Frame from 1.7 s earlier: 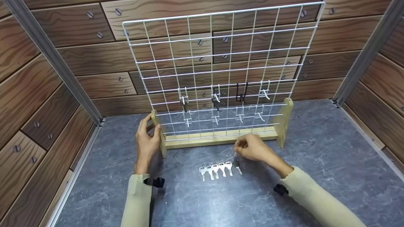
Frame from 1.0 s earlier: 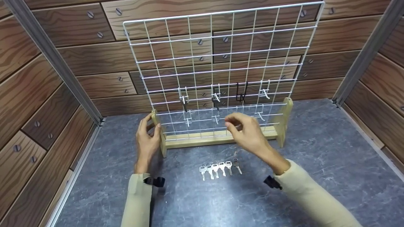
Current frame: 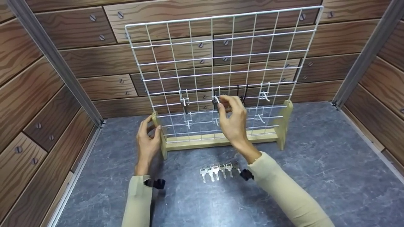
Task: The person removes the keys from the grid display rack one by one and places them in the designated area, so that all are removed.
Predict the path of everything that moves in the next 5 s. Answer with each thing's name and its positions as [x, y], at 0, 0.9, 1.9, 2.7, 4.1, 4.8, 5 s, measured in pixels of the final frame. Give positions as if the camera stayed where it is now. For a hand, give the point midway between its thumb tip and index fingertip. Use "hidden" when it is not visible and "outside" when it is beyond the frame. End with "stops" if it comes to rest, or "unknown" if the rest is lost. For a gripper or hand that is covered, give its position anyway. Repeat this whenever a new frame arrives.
silver key with ring: [215, 105] [215, 105] [215, 105] [216, 107] [219, 111] [224, 119] [225, 122]
right hand: [224, 105] [223, 102] [223, 103] [224, 104] [229, 109] [234, 117] [235, 120]

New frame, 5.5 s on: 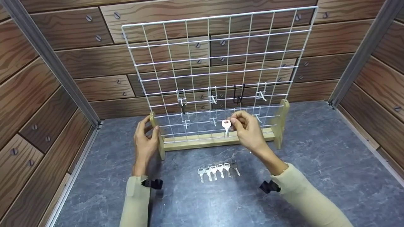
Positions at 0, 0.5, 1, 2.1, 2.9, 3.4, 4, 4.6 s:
silver key with ring: [227, 126] [230, 131] [232, 139] [238, 155] [240, 162] [241, 165] stops
right hand: [236, 123] [239, 128] [241, 136] [247, 150] [246, 158] [248, 160] [250, 161] [251, 162]

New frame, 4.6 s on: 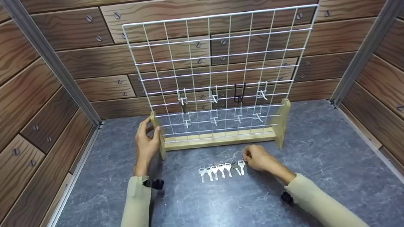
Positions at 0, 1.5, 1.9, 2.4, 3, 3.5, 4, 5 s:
right hand: [253, 161] [236, 143] [220, 133] [206, 122] [195, 110] [191, 104] stops

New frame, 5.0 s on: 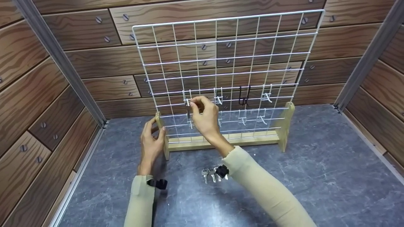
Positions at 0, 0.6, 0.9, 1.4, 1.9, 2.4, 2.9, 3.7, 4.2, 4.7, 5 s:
silver key with ring: [189, 111] [188, 111] [189, 113] [193, 115] [203, 119] [213, 128] [223, 133] [240, 144] [247, 150] [249, 155] [250, 158]
right hand: [197, 107] [198, 109] [198, 110] [203, 111] [212, 115] [221, 124] [231, 129] [248, 140] [254, 146] [256, 151] [256, 155]

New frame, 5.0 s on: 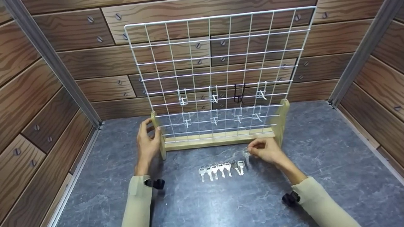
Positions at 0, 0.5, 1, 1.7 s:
silver key with ring: [246, 156] [247, 162] stops
right hand: [252, 152] [253, 158] [254, 160] [257, 161]

